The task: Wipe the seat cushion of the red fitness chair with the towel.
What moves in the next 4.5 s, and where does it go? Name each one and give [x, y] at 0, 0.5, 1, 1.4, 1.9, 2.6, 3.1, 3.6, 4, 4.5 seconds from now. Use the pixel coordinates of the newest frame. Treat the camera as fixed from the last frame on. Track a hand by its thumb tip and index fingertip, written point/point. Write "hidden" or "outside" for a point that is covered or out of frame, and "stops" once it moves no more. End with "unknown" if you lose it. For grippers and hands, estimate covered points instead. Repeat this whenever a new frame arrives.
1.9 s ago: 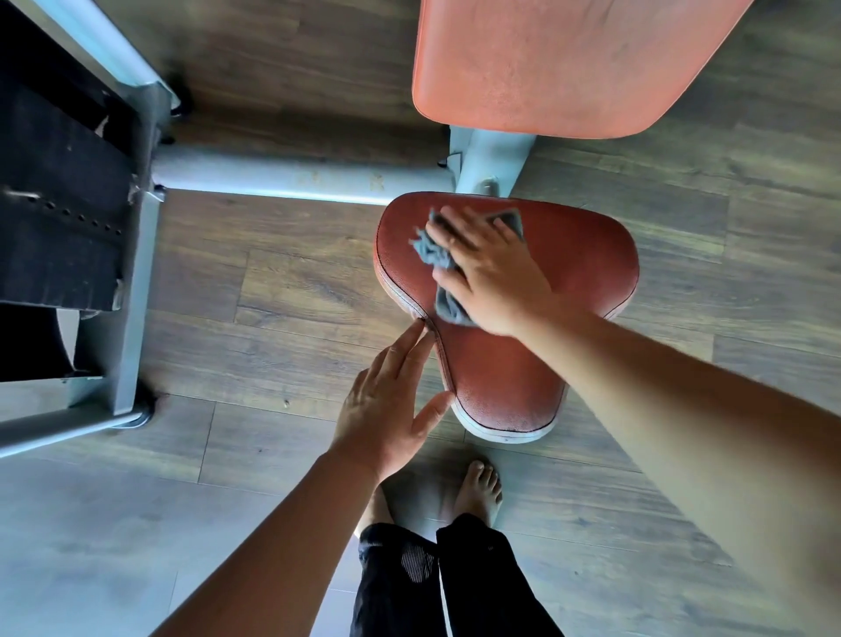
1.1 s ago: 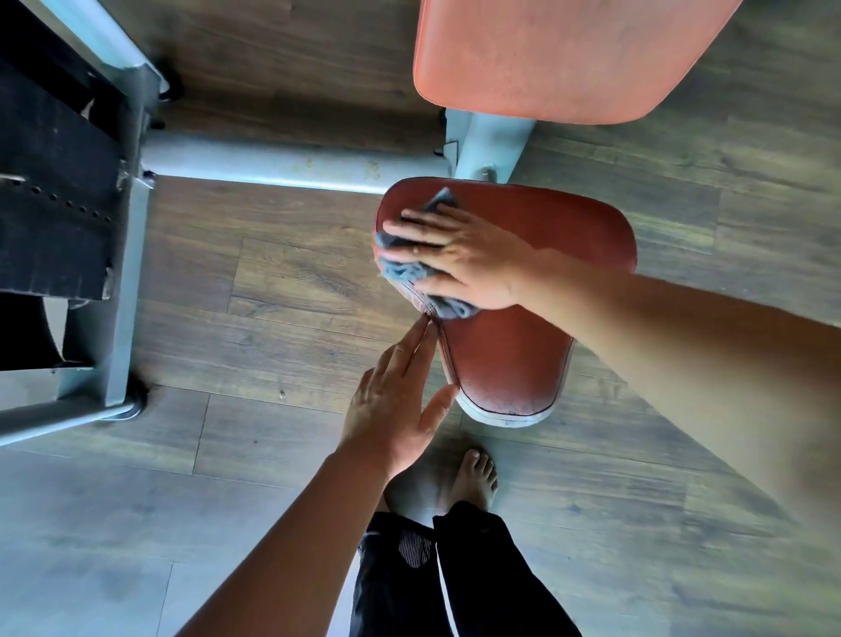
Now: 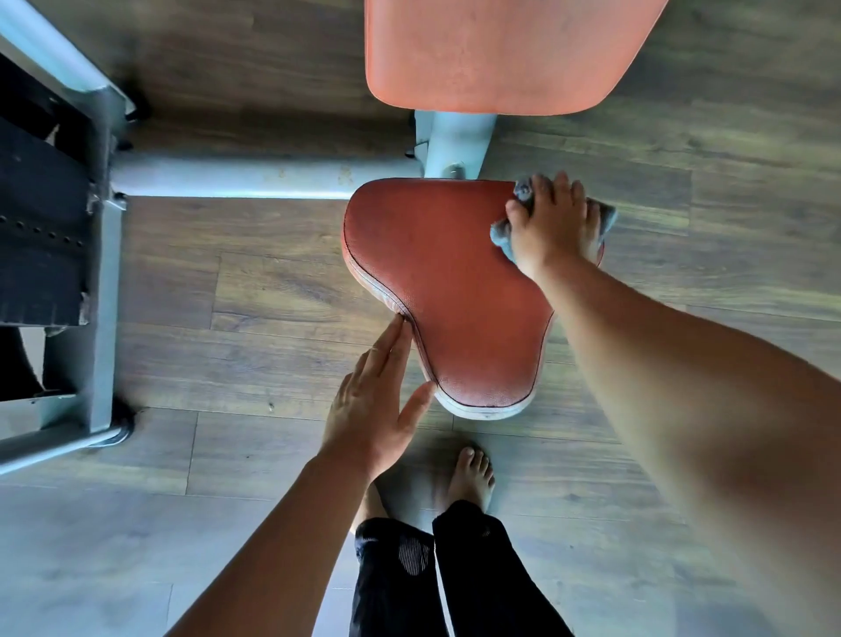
gray towel: [541, 221] [520, 215] [408, 204] [541, 217] [526, 258] [463, 327] [463, 273] [438, 230] [472, 337] [473, 336]
right hand: [514, 201]/[539, 177] [493, 200]/[515, 170] [366, 196]/[391, 162] [512, 202]/[532, 174] [492, 251]/[512, 210] [452, 350]/[429, 301] [443, 286]/[439, 241] [413, 237]/[416, 197] [437, 361]/[439, 300] [442, 341]/[451, 287]

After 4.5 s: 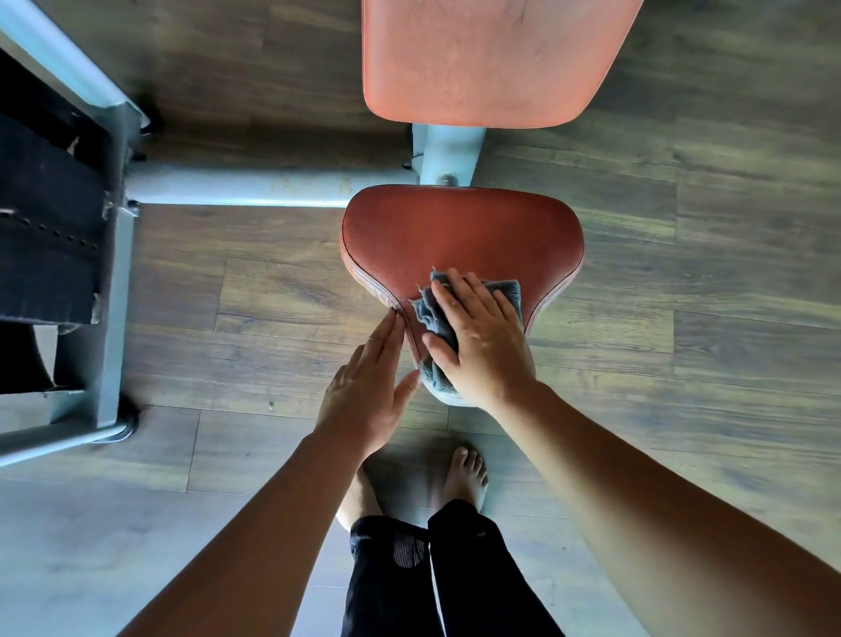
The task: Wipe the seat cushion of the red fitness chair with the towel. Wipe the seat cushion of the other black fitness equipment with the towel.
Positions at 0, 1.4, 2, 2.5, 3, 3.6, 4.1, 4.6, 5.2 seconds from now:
gray towel: [460, 328] outside hidden outside outside outside outside outside outside
left hand: [419, 369]/[397, 313] outside outside outside outside outside outside outside outside
right hand: [432, 332]/[441, 283] outside unknown

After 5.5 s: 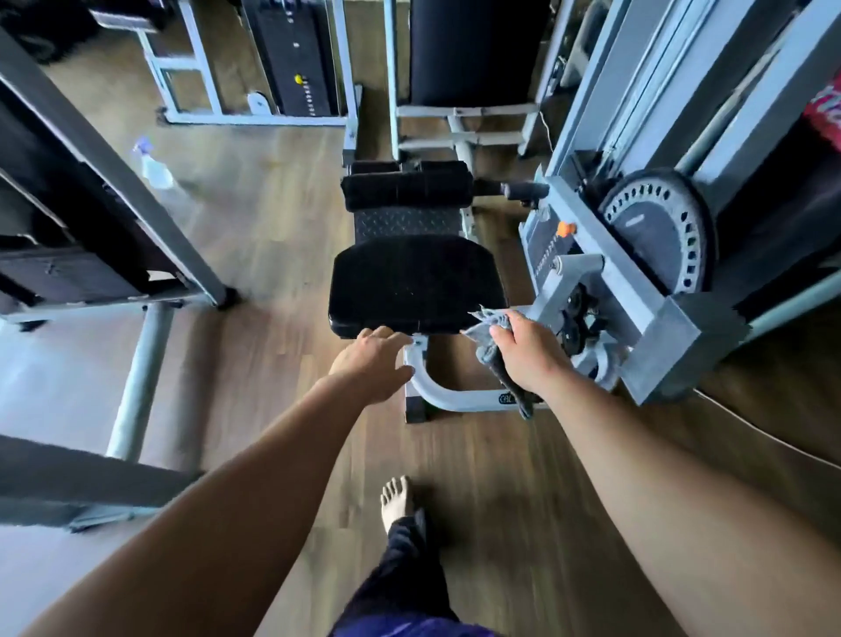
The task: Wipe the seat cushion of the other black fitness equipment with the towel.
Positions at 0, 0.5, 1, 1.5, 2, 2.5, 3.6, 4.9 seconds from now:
gray towel: [497, 352] [456, 272] [442, 262] [447, 275] [462, 280] [468, 294] [442, 287] [470, 265]
left hand: [410, 366]/[412, 337] [410, 277]/[405, 260] stops
right hand: [496, 324]/[500, 320] [457, 253]/[458, 248] [428, 261]/[434, 241] [433, 277]/[437, 259] [451, 287]/[447, 265] [453, 300]/[455, 281] [423, 294]/[427, 273] [455, 265]/[460, 249]

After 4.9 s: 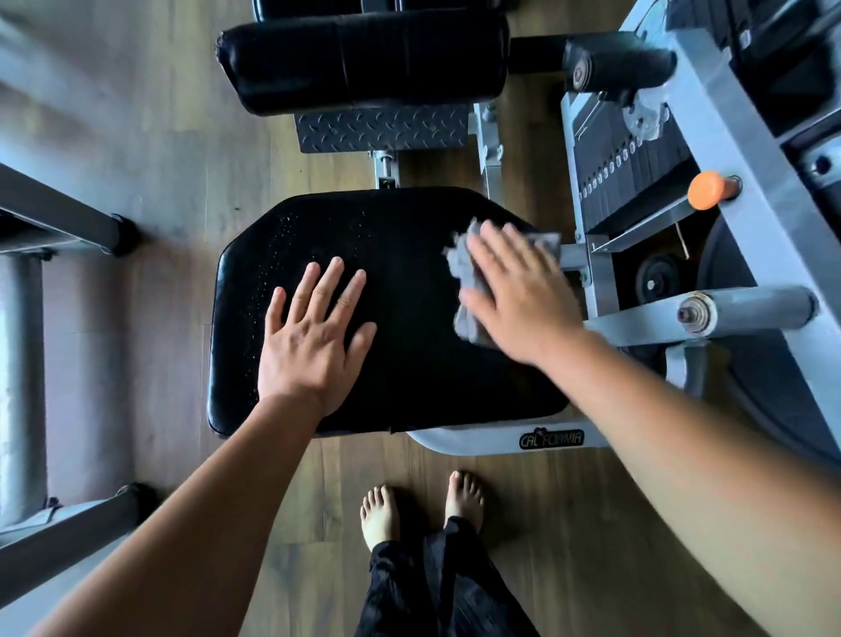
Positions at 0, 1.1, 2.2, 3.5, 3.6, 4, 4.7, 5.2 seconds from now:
gray towel: [497, 281] [353, 310] [284, 224] [244, 355] [260, 376] [246, 348] [233, 344] [259, 368]
left hand: [366, 323]/[353, 271] [278, 315]/[245, 273] [275, 330]/[237, 289] [264, 439]/[189, 407] [266, 441]/[188, 412] [266, 440]/[191, 407] [266, 438]/[191, 415] [311, 438]/[206, 442]
right hand: [467, 285]/[476, 235] [320, 337]/[320, 273] [246, 247]/[233, 205] [233, 393]/[194, 347] [270, 413]/[218, 379] [203, 386]/[210, 309] [198, 382]/[183, 321] [218, 427]/[190, 396]

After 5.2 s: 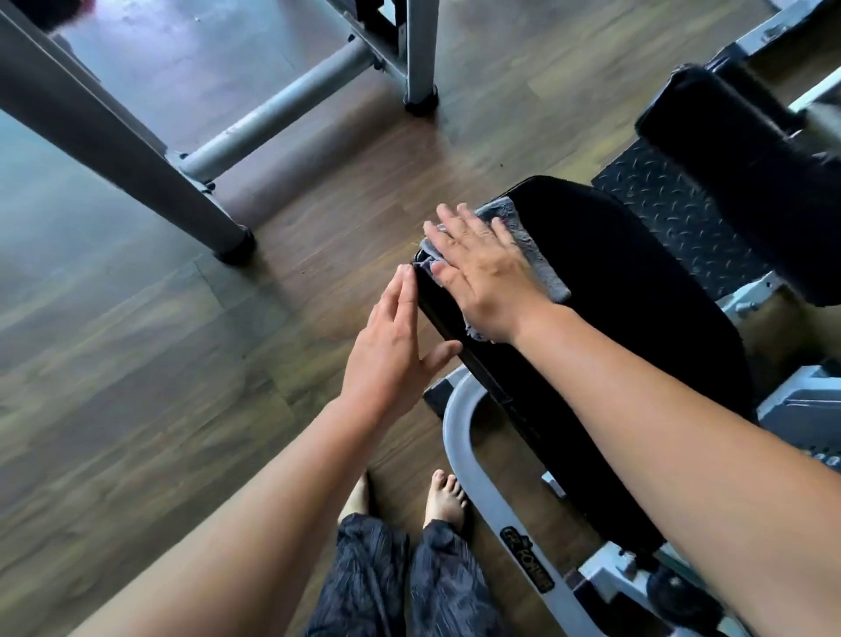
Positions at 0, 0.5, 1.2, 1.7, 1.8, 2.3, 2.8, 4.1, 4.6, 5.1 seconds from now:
gray towel: [493, 263] [487, 263] [520, 317] [511, 318] [508, 310] [563, 213] [589, 230] [624, 342] [586, 363] [603, 364]
left hand: [456, 340]/[407, 262] [462, 349]/[406, 270] [464, 348]/[406, 269] [459, 349]/[406, 269] [460, 348]/[406, 270] [464, 346]/[407, 268] [464, 347]/[408, 267] [550, 298]/[559, 243] [536, 303]/[552, 253] [536, 303]/[551, 254]
right hand: [437, 263]/[430, 227] [432, 264]/[424, 223] [482, 343]/[466, 292] [469, 341]/[456, 291] [467, 333]/[449, 287] [524, 195]/[521, 170] [550, 212]/[552, 181] [595, 336]/[616, 292] [558, 344]/[599, 315] [574, 346]/[617, 318]

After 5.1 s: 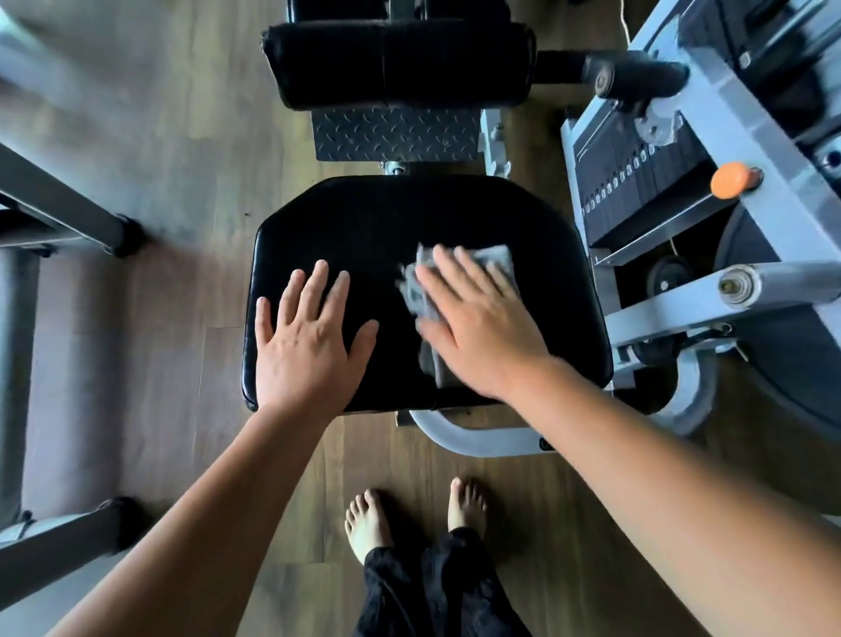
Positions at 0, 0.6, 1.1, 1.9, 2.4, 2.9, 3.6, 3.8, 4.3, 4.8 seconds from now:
gray towel: [455, 305] [531, 350] [366, 211] [476, 251] [346, 232] [310, 232] [286, 316] [364, 328] [309, 260] [305, 333]
left hand: [368, 320]/[336, 272] [370, 318]/[336, 274] [369, 318]/[339, 271] [355, 324]/[331, 273] [272, 339]/[249, 284] [258, 376]/[234, 312] [270, 419]/[233, 332] [280, 413]/[229, 328] [286, 408]/[229, 332] [276, 428]/[230, 368]
right hand: [424, 317]/[427, 263] [509, 365]/[500, 310] [335, 218]/[335, 180] [439, 248]/[459, 207] [312, 235]/[316, 190] [273, 233]/[276, 197] [237, 331]/[257, 274] [335, 343]/[342, 290] [260, 266]/[286, 210] [303, 333]/[297, 305]

